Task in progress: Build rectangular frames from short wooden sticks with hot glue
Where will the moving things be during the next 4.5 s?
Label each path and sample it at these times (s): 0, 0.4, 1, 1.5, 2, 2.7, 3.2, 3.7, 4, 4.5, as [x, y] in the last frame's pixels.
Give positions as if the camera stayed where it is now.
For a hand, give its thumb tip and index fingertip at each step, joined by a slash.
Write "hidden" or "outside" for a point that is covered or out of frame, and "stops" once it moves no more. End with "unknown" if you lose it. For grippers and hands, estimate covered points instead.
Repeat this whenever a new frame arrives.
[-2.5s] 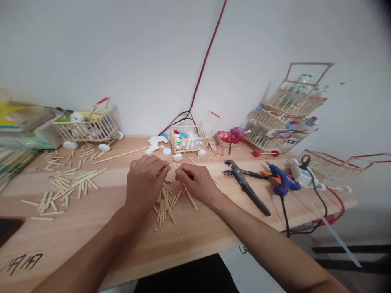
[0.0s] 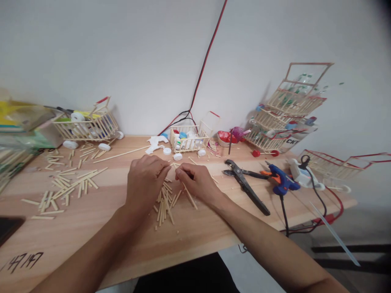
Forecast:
left hand: [169, 167]/[170, 169] [169, 167]/[169, 168] [169, 167]/[169, 169] [169, 167]/[169, 169] [169, 167]/[169, 169] [168, 166]/[168, 168] [165, 162]/[167, 165] [161, 171]/[165, 172] [164, 174]/[166, 176] [163, 172]/[167, 172]

